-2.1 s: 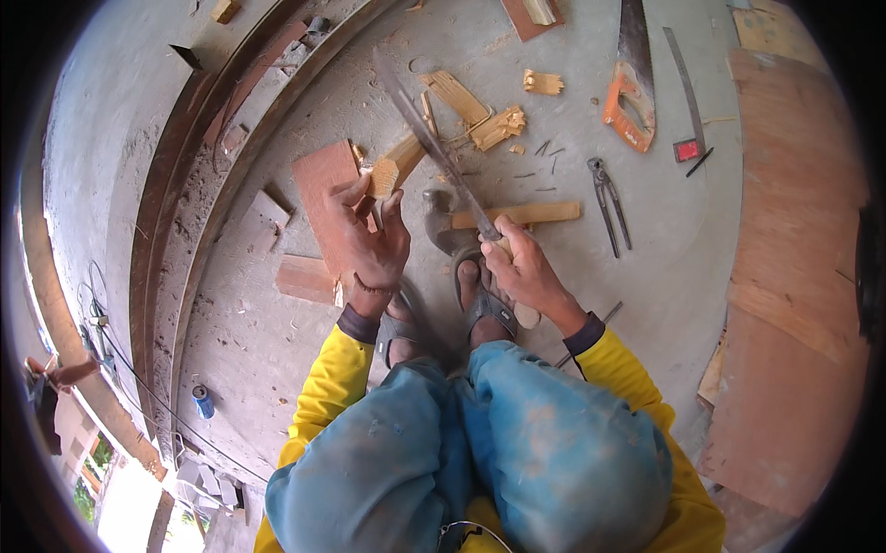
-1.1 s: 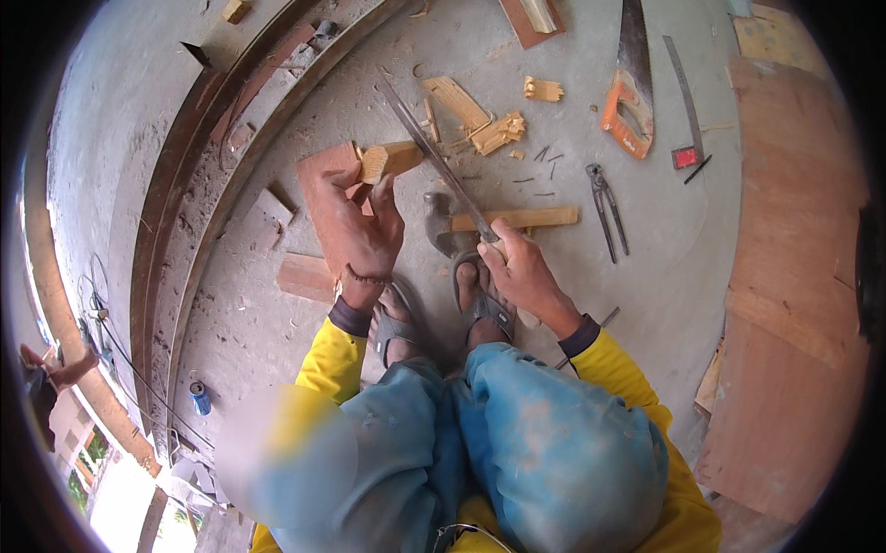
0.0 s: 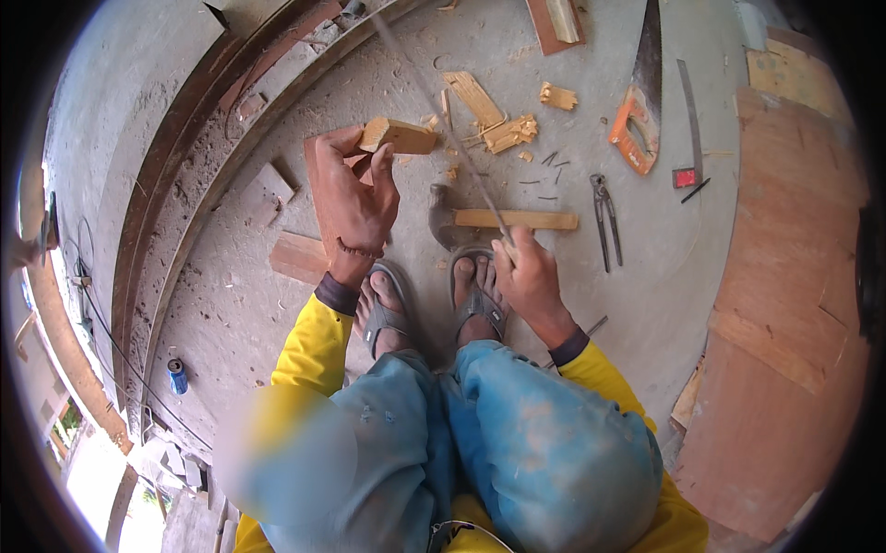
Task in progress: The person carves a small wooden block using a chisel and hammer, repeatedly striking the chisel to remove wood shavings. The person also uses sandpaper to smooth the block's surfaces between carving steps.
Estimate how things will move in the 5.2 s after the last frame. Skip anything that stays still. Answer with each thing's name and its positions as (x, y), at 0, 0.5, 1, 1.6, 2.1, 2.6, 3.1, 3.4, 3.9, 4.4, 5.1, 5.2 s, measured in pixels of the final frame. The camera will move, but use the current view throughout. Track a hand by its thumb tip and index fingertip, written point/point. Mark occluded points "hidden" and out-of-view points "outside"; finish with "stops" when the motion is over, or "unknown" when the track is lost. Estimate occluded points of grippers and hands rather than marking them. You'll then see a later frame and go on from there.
small wooden block: (399, 137) (397, 135) (400, 148) (404, 161) (401, 158) (395, 153) (399, 151) (404, 146) (409, 154) (410, 143) stops
long machete with wooden handle: (454, 142) (465, 174) (459, 167) (432, 166) (437, 169) (453, 165) (394, 139) (388, 117) (384, 128) (400, 117) (411, 111) (404, 102)
left hand: (386, 147)/(359, 136) (384, 146)/(356, 134) (381, 160)/(359, 145) (392, 188)/(370, 169) (392, 187)/(368, 170) (383, 171)/(354, 171) (395, 168)/(363, 166) (412, 162)/(378, 158) (416, 162)/(377, 159) (408, 161)/(395, 146) (398, 156)/(391, 153) (399, 156)/(392, 153)
right hand: (494, 247)/(505, 232) (496, 249)/(507, 239) (503, 252)/(514, 238) (489, 250)/(500, 240) (489, 247)/(499, 238) (490, 249)/(499, 235) (453, 238)/(465, 223) (451, 231)/(463, 216) (446, 237)/(461, 225) (457, 234)/(469, 221) (448, 234)/(462, 211) (450, 229)/(465, 206)

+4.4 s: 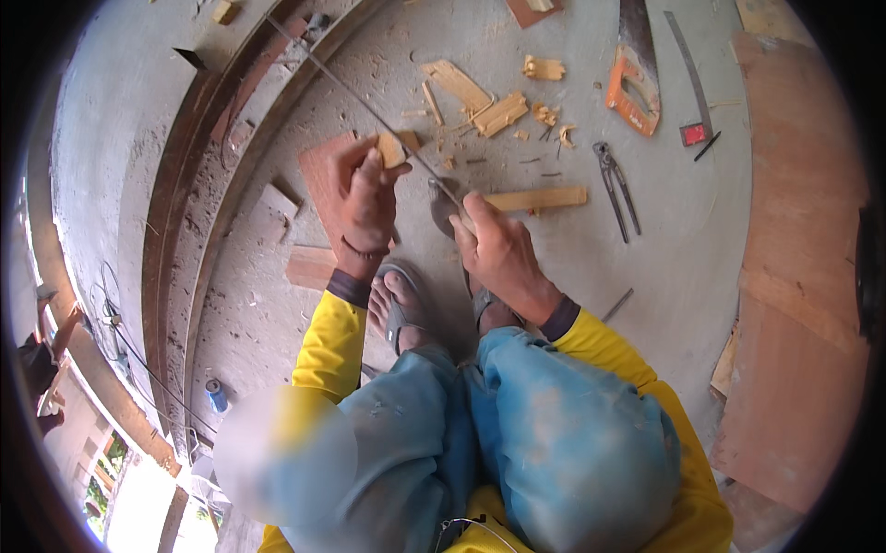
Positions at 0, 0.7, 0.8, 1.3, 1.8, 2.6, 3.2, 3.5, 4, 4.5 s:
small wooden block: (396, 147) (397, 148) (398, 148) (396, 156) (402, 154) (410, 168) (415, 177) stops
long machete with wooden handle: (382, 123) (393, 115) (382, 108) (389, 111) (402, 107) (395, 118) (416, 147) (422, 150) (428, 149) (429, 124)
left hand: (398, 164)/(380, 153) (387, 161)/(378, 160) (388, 162)/(379, 160) (387, 171)/(381, 161) (395, 174)/(386, 164) (402, 191)/(400, 185) (406, 207)/(409, 208) (404, 209)/(412, 207) (409, 210)/(414, 209) (422, 217)/(418, 214)
right hand: (458, 229)/(469, 215) (450, 231)/(461, 205) (451, 226)/(462, 200) (451, 224)/(465, 208) (459, 221)/(475, 204) (471, 232)/(482, 210) (478, 234)/(487, 216) (475, 235)/(483, 216) (478, 235)/(486, 217) (488, 232)/(497, 219)

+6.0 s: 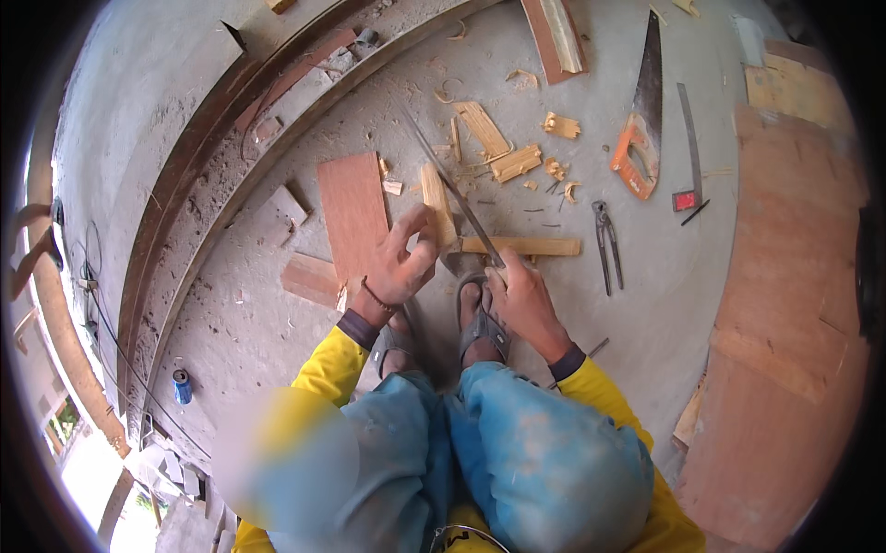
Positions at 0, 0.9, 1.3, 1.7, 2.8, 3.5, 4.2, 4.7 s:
small wooden block: (436, 203) (438, 197) (438, 201) (442, 201) (439, 197) (423, 207) (430, 208) (416, 186)
long machete with wooden handle: (455, 194) (460, 185) (459, 189) (463, 190) (462, 178) (471, 196) (476, 196) (454, 165)
left hand: (428, 241)/(425, 240) (425, 229)/(425, 230) (431, 239)/(429, 238) (433, 244)/(430, 242) (433, 250)/(427, 249) (402, 247)/(394, 216) (421, 241)/(407, 209) (400, 205)/(386, 173)
right hand: (489, 267)/(499, 254) (494, 268)/(504, 255) (498, 267)/(507, 254) (497, 270)/(506, 257) (501, 269)/(510, 257) (515, 289)/(526, 282) (522, 280)/(531, 271) (507, 266)/(516, 257)

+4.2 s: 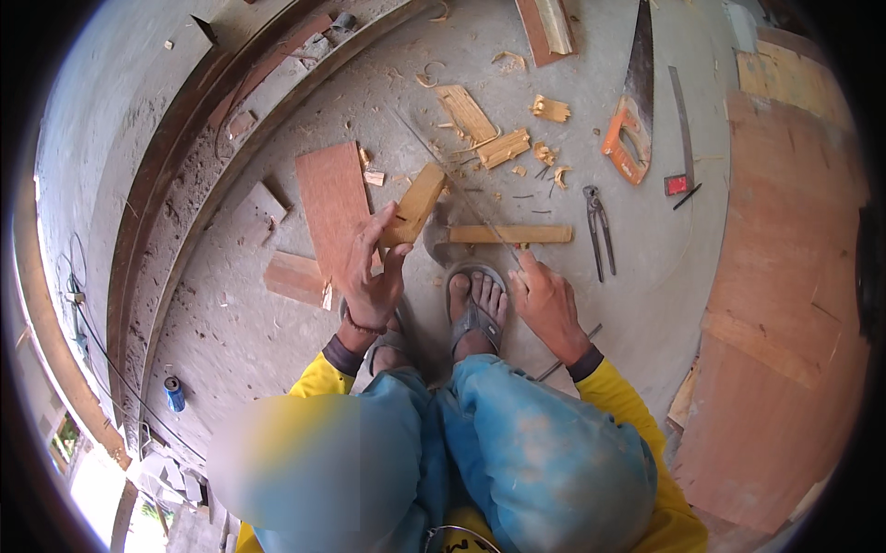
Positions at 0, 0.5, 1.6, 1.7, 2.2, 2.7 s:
small wooden block: (415, 205) (400, 183) (396, 166) stops
long machete with wooden handle: (462, 189) (439, 158) (434, 158) (434, 162) (455, 176) (453, 168)
left hand: (407, 240)/(391, 207) (384, 203)/(367, 170) (383, 171)/(373, 140) (385, 174)/(374, 140) (386, 169)/(377, 139) (386, 163)/(379, 131)
right hand: (512, 274)/(521, 265) (497, 261)/(507, 252) (492, 258)/(502, 246) stops

